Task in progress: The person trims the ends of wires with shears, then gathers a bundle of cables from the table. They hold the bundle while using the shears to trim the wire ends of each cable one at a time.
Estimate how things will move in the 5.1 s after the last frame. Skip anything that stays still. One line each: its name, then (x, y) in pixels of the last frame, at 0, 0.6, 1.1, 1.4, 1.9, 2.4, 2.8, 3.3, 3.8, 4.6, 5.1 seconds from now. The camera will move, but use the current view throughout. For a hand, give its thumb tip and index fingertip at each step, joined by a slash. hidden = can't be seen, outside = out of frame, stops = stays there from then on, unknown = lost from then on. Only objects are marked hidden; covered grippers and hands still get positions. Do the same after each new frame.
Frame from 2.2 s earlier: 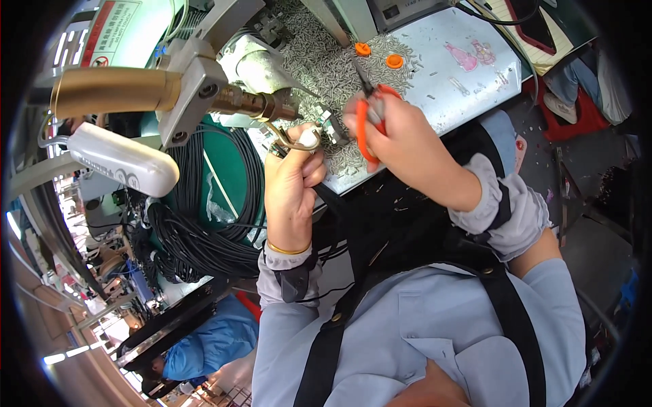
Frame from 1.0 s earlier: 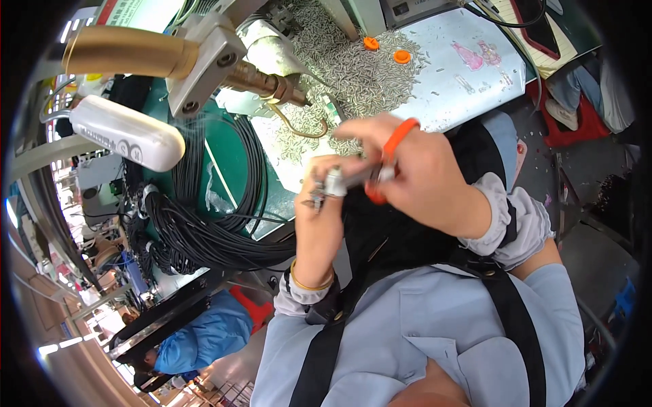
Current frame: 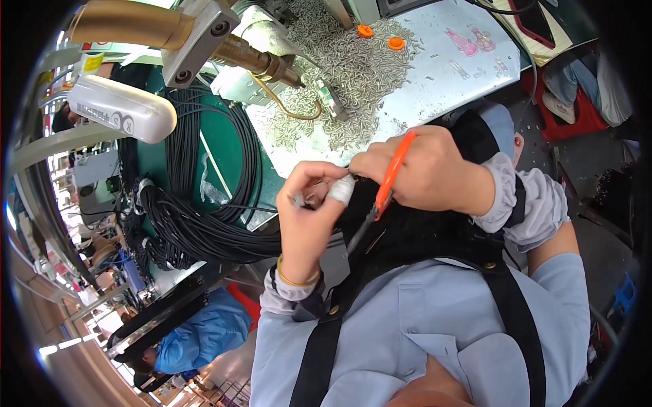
orange-handled shears: (383, 198) (376, 180) (358, 81) (342, 81) (343, 82) (397, 138) (384, 128) (372, 137) (384, 196) (370, 174) (342, 76)
small bunch of black cables: (316, 203) (308, 204) (300, 152) (296, 152) (296, 152) (316, 185) (325, 193) (318, 198) (321, 200) (309, 198) (301, 153)
left hand: (345, 186)/(338, 169) (336, 179)/(327, 164) (307, 110)/(309, 104) (302, 112)/(306, 110) (308, 114)/(308, 109) (336, 160)/(339, 147) (355, 181)/(354, 167) (343, 176)/(336, 162) (354, 184)/(346, 170) (330, 168)/(323, 160) (310, 112)/(307, 106)
right hand: (375, 171)/(369, 164) (367, 190)/(388, 181) (341, 105)/(354, 107) (336, 97)/(340, 100) (334, 97)/(340, 100) (379, 124)/(379, 114) (363, 151)/(366, 145) (355, 171)/(370, 170) (378, 171)/(365, 164) (362, 190)/(383, 186) (335, 95)/(342, 99)

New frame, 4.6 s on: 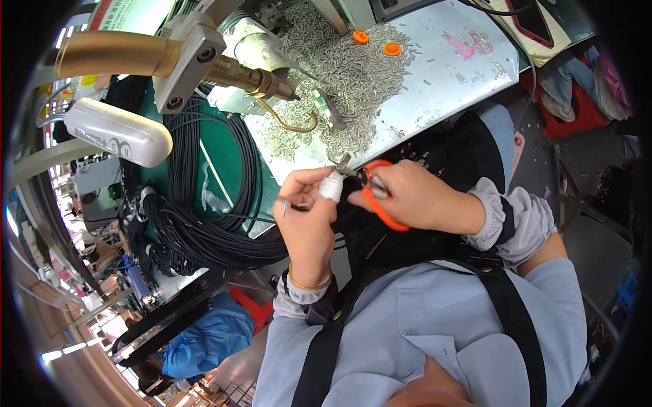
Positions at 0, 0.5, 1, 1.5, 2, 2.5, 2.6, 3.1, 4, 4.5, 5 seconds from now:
orange-handled shears: (369, 182) (338, 85) (338, 92) (368, 112) (372, 173) (374, 195) (382, 207) (389, 200) (384, 172) (339, 89) (338, 93)
small bunch of black cables: (309, 208) (300, 163) (298, 168) (304, 181) (340, 198) (307, 206) (306, 207) (317, 215) (296, 183) (296, 165) (295, 165)
left hand: (329, 178)/(322, 170) (307, 122)/(304, 116) (303, 132)/(290, 135) (316, 147)/(315, 139) (368, 194)/(363, 174) (334, 194)/(324, 175) (339, 196)/(331, 178) (349, 196)/(339, 175) (324, 162)/(321, 149) (301, 123)/(299, 118) (301, 122)/(298, 118)
right hand: (360, 198)/(382, 193) (332, 105)/(339, 108) (332, 108)/(342, 110) (347, 133)/(355, 129) (361, 179)/(353, 165) (353, 183)/(351, 173) (356, 186)/(348, 174) (371, 183)/(361, 170) (361, 185)/(387, 186) (331, 103)/(339, 106) (329, 107)/(340, 107)

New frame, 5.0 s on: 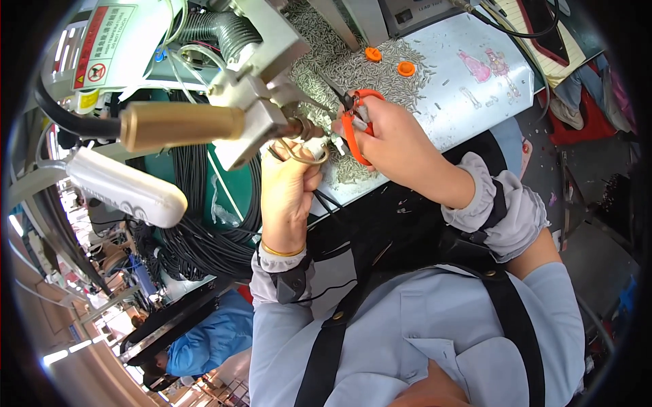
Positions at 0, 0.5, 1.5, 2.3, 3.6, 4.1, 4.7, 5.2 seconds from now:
orange-handled shears: (350, 112) (368, 208) (391, 236) (390, 208) (355, 108) (430, 160) (434, 165) (358, 239)
small bunch of black cables: (306, 185) (345, 212) (348, 221) (341, 222) (312, 193) hidden hidden hidden
large bundle of black cables: (253, 188) (253, 188) (253, 188) (253, 188) (253, 188) (253, 188) (249, 151) (206, 322)
left hand: (312, 141)/(309, 137) (352, 187)/(348, 178) (356, 214)/(351, 198) (352, 214)/(343, 196) (318, 148)/(306, 151) (264, 171)/(251, 152) (226, 104)/(228, 99) (161, 330)/(146, 315)
right hand: (341, 127)/(351, 126) (351, 183)/(366, 175) (384, 205)/(370, 194) (380, 226)/(408, 213) (341, 128)/(353, 127) (393, 156)/(400, 162) (405, 167)/(412, 179) (340, 251)/(344, 248)

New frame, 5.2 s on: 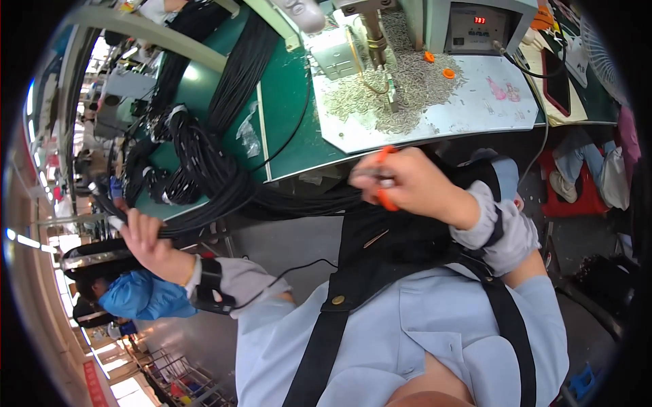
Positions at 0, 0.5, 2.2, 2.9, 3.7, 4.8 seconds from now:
orange-handled shears: (380, 176) (305, 158) (360, 201) (372, 217) (401, 194) (369, 200)
large bundle of black cables: (183, 224) (252, 143) (249, 225) (231, 296) (237, 301) (227, 282)
left hand: (128, 217)/(124, 190) (238, 99)/(244, 91) (309, 173)/(302, 139) (223, 183)/(233, 152) (170, 225)/(175, 205) (233, 185)/(235, 164)
right hand: (362, 182)/(364, 183) (287, 179)/(287, 164) (335, 212)/(342, 196) (338, 207)/(333, 195) (355, 188)/(340, 175) (319, 206)/(320, 188)

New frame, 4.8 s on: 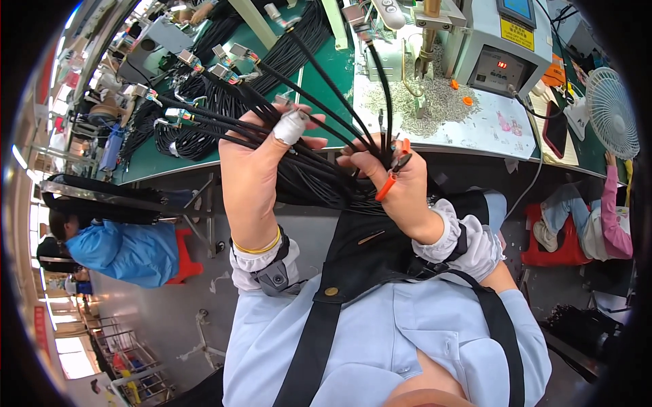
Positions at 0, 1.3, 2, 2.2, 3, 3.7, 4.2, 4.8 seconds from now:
orange-handled shears: (394, 171) (370, 176) (381, 169) (380, 176) (409, 175) (422, 168) (410, 168) (419, 181)
large bundle of black cables: (301, 153) (302, 148) (325, 153) (321, 151) (314, 162) (357, 170) (357, 156) (349, 150)
left hand: (290, 113)/(293, 102) (274, 116)/(284, 102) (353, 156)/(364, 136) (344, 142)/(348, 119) (342, 162)/(347, 138) (387, 177)/(386, 161) (387, 155)/(385, 148) (354, 120)/(349, 105)
right hand: (350, 166)/(353, 152) (348, 185)/(348, 167) (352, 171)/(353, 155) (352, 183)/(352, 166) (401, 181)/(401, 169) (408, 166)/(419, 165) (396, 169)/(400, 157) (398, 175)/(404, 164)

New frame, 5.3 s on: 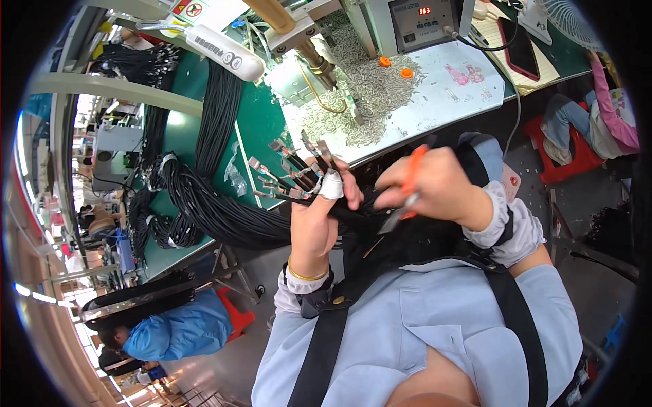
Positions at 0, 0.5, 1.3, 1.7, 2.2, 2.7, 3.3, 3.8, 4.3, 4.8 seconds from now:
orange-handled shears: (405, 196) (411, 185) (401, 148) (385, 138) (384, 136) (388, 178) (394, 150) (377, 177) (378, 94) (361, 96)
large bundle of black cables: (321, 193) (363, 191) (334, 170) (339, 182) (336, 180) (324, 164) (323, 171) (317, 174) (327, 154) (327, 151)
left hand: (344, 184)/(344, 163) (391, 184)/(389, 160) (362, 171)/(360, 159) (355, 168)/(358, 156) (348, 164)/(348, 154) (343, 162)/(345, 155) (353, 170)/(344, 159) (346, 165)/(338, 157) (332, 111)/(332, 109) (333, 114)/(332, 113)
right hand: (389, 199)/(389, 187) (382, 202)/(345, 160) (379, 143)/(383, 146) (365, 144)/(377, 167) (360, 147)/(376, 173) (369, 160)/(366, 148) (367, 154)/(366, 153) (367, 188)/(389, 180) (364, 105)/(367, 109) (356, 106)/(357, 108)

